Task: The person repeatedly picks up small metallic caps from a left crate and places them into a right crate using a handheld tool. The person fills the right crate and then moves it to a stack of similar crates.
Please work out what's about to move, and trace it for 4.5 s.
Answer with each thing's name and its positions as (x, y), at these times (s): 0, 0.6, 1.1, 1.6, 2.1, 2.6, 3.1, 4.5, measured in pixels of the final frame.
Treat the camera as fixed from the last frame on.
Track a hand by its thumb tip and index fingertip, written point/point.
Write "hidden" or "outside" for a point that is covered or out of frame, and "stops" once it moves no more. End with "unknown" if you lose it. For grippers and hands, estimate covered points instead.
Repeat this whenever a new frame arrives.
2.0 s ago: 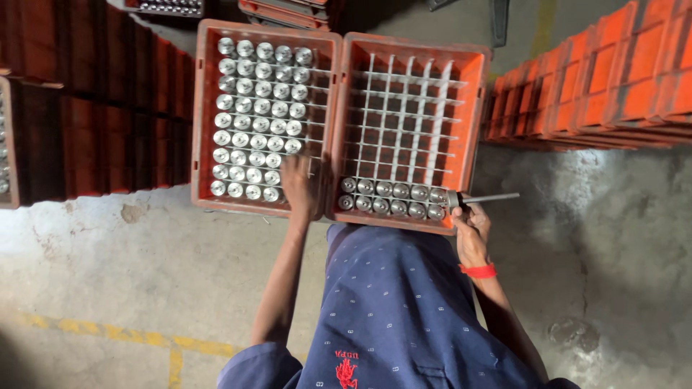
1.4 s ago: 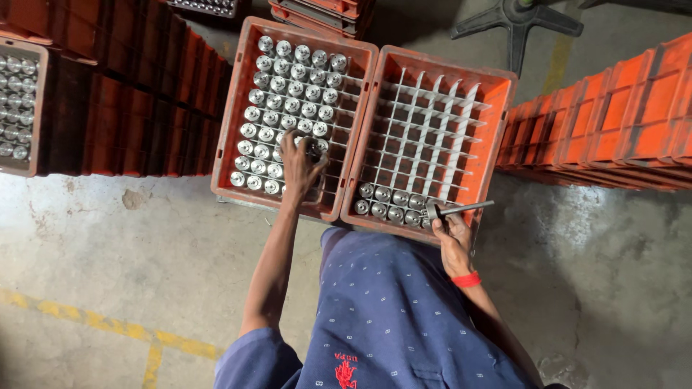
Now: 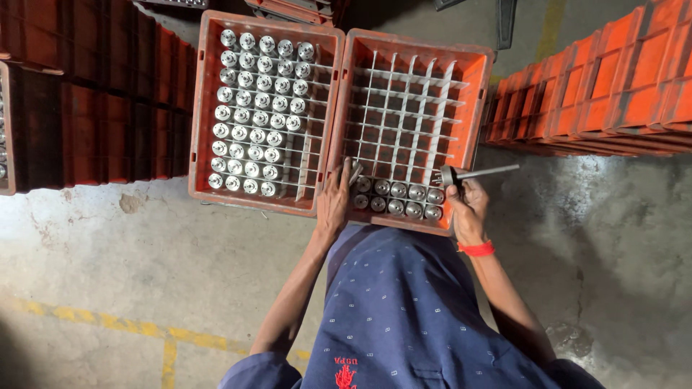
metal pin gauge tool with long rod: (468, 174) (444, 191) (431, 194) (415, 199) (459, 175) (446, 193) (440, 200) (460, 196)
small shiny metal cap: (293, 122) (297, 122) (318, 151) (384, 214) (366, 170) stops
small shiny metal cap: (297, 106) (297, 106) (297, 106) (297, 106) (297, 106) (297, 106) (283, 130) (383, 171)
left hand: (341, 187)/(345, 156) (297, 126)/(293, 106) (347, 153)/(337, 160) (394, 227)/(387, 212) (358, 197)/(365, 166) (308, 116)/(292, 95) (303, 140)/(288, 119) (364, 184)/(373, 167)
right hand: (447, 188)/(450, 171) (423, 204)/(429, 186) (411, 208)/(416, 189) (400, 221)/(399, 198) (437, 187)/(440, 177) (424, 203)/(429, 189) (419, 211)/(423, 196) (438, 206)/(441, 198)

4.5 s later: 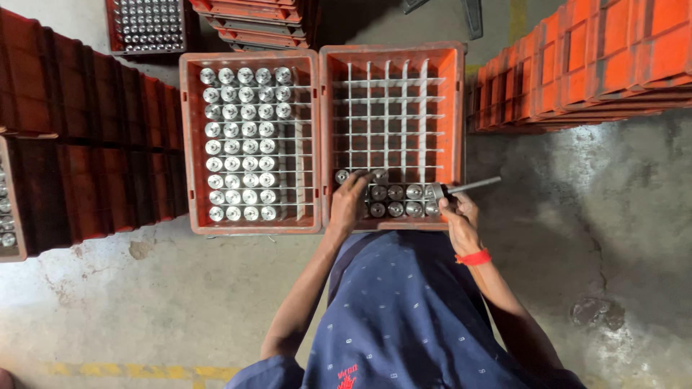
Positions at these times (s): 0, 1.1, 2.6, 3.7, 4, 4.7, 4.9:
metal pin gauge tool with long rod: (458, 188) (421, 191) (461, 214) (422, 200) (463, 173) (478, 207) (470, 217)
small shiny metal cap: (283, 110) (365, 201) (387, 175) stops
small shiny metal cap: (283, 93) (283, 93) (285, 94) (391, 214) (406, 202) (415, 175) (415, 175)
left hand: (363, 192)/(368, 174) (382, 205)/(375, 195) (296, 105)/(278, 80) (397, 221)/(394, 207) (411, 219)/(396, 198) (277, 108)/(276, 80) (288, 77)/(274, 58)
right hand: (439, 201)/(440, 193) (404, 208)/(406, 192) (441, 223)/(445, 210) (407, 221)/(406, 199) (444, 188)/(444, 175) (457, 220)/(459, 204) (451, 228)/(455, 213)

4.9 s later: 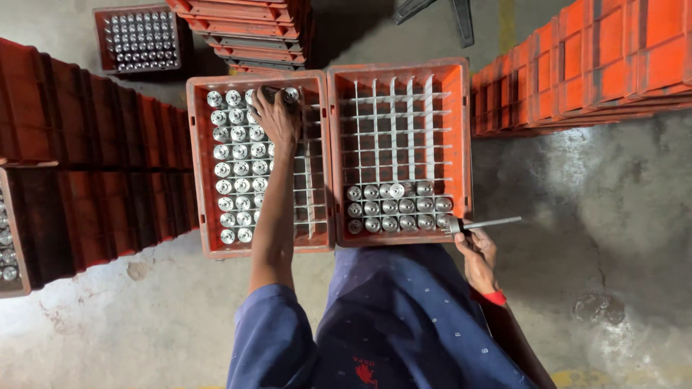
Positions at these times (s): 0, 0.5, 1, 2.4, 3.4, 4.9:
metal pin gauge tool with long rod: (476, 225) (466, 214) (474, 235) (441, 219) (487, 207) (437, 207)
small shiny metal cap: (290, 95) (295, 101) (307, 95) (414, 237) (443, 186) (443, 186)
small shiny metal cap: (276, 199) (276, 199) (276, 199) (276, 199) (276, 199) (404, 234)
left hand: (290, 94)/(275, 76) (297, 104)/(288, 94) (305, 102)/(302, 86) (413, 244)/(409, 225) (391, 206)/(396, 183) (410, 243)/(401, 225)
right hand: (458, 236)/(460, 221) (449, 230)/(448, 217) (458, 247)/(459, 232) (428, 243)/(424, 220) (466, 219)/(467, 204) (423, 231)/(419, 211)

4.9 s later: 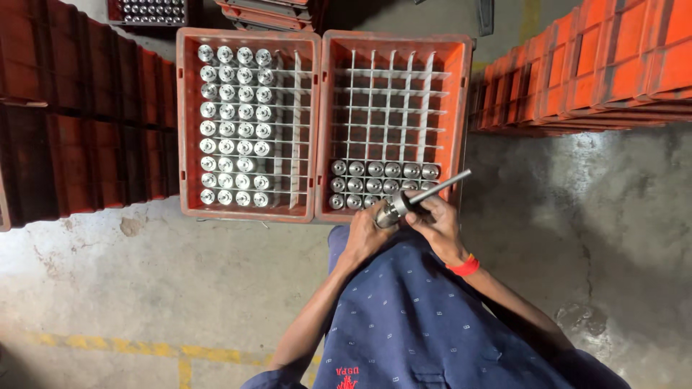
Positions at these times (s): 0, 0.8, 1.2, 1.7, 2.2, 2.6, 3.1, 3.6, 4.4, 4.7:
metal pin gauge tool with long rod: (425, 193) (470, 186) (456, 197) (431, 192) (419, 200) (451, 184) (456, 188) (428, 181) (429, 193) (437, 213)
small shiny metal cap: (386, 215) (342, 149) stops
small shiny metal cap: (261, 183) (261, 183) (265, 182) (251, 191) (383, 217) (385, 203) (358, 151) stops
small shiny metal cap: (261, 199) (261, 199) (261, 199) (261, 199) (261, 199) (261, 199) (261, 199) (266, 198) (389, 213) (412, 228)
left hand: (394, 227)/(387, 208) (333, 170)/(341, 140) (289, 189)/(274, 172) (284, 195)/(271, 180) (395, 229)/(390, 211) (393, 214)/(380, 193) (343, 176)/(351, 158) (286, 193)/(269, 191) (392, 224)/(387, 203) (413, 240)/(411, 220)
right hand: (407, 216)/(406, 195) (450, 200)/(452, 183) (435, 209)/(438, 194) (410, 210)/(412, 190) (404, 222)/(404, 199) (429, 199)/(431, 182) (432, 202)/(435, 191) (410, 196)/(412, 179) (411, 214)/(410, 193) (423, 236)/(420, 213)

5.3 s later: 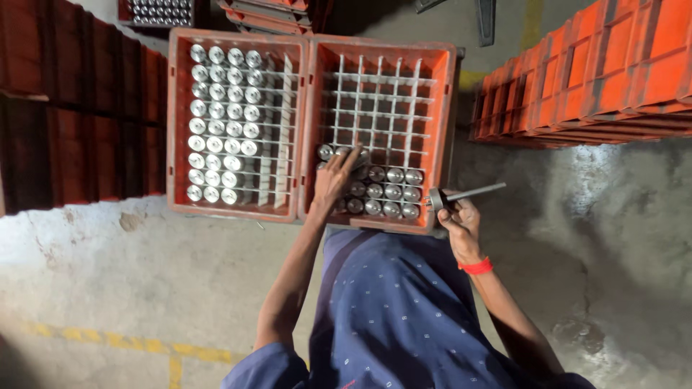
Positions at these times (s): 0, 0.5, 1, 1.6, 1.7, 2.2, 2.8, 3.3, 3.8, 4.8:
metal pin gauge tool with long rod: (460, 194) (423, 203) (415, 202) (401, 192) (401, 199) (460, 178) (440, 200) (420, 197) (402, 194) (464, 199)
small shiny metal cap: (249, 147) (249, 147) (243, 154) (360, 208) (364, 213) (379, 167) (380, 156) stops
small shiny metal cap: (250, 130) (250, 130) (250, 130) (250, 130) (250, 130) (250, 130) (254, 131) (230, 147) (360, 209) (400, 158)
left hand: (348, 169)/(358, 146) (284, 171)/(288, 150) (268, 160)/(250, 146) (370, 219)/(364, 203) (374, 223)/(371, 203) (385, 182)/(380, 155) (277, 140)/(263, 127) (267, 158)/(256, 137) (379, 223)/(369, 208) (344, 170)/(350, 156)
right hand: (438, 210)/(442, 192) (411, 219)/(418, 200) (402, 220)/(401, 200) (382, 210)/(385, 190) (383, 219)/(386, 197) (437, 189)/(441, 177) (417, 211)/(425, 194) (399, 212)/(404, 194) (384, 215)/(385, 193) (440, 208)/(446, 196)

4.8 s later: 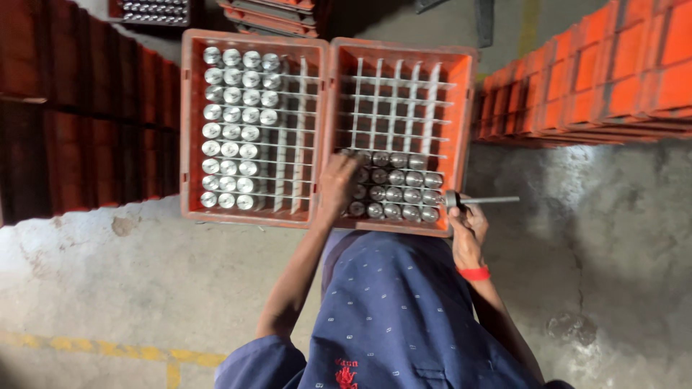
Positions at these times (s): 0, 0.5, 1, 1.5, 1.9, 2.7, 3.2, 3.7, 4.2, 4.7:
metal pin gauge tool with long rod: (475, 200) (446, 203) (419, 193) (423, 206) (496, 187) (464, 204) (451, 206) (416, 189) (438, 183) (436, 185)
small shiny metal cap: (268, 117) (270, 118) (353, 200) (392, 223) (424, 178) (427, 167) stops
small shiny metal cap: (269, 98) (269, 98) (269, 98) (269, 98) (269, 98) (269, 98) (273, 132) (375, 206) (384, 206) (348, 139)
left hand: (354, 173)/(361, 158) (291, 119)/(271, 102) (372, 204)/(363, 190) (398, 236)/(395, 216) (406, 177)/(430, 154) (286, 106)/(265, 83) (297, 142)/(274, 122) (377, 211)/(372, 200) (395, 214)/(383, 191) (341, 150)/(350, 131)
right hand: (450, 209)/(456, 197) (423, 216)/(429, 199) (400, 213)/(403, 192) (410, 229)/(408, 207) (469, 195)/(477, 181) (441, 213)/(445, 201) (429, 217)/(433, 203) (396, 209)/(399, 187) (424, 201)/(426, 184) (431, 193)/(423, 179)

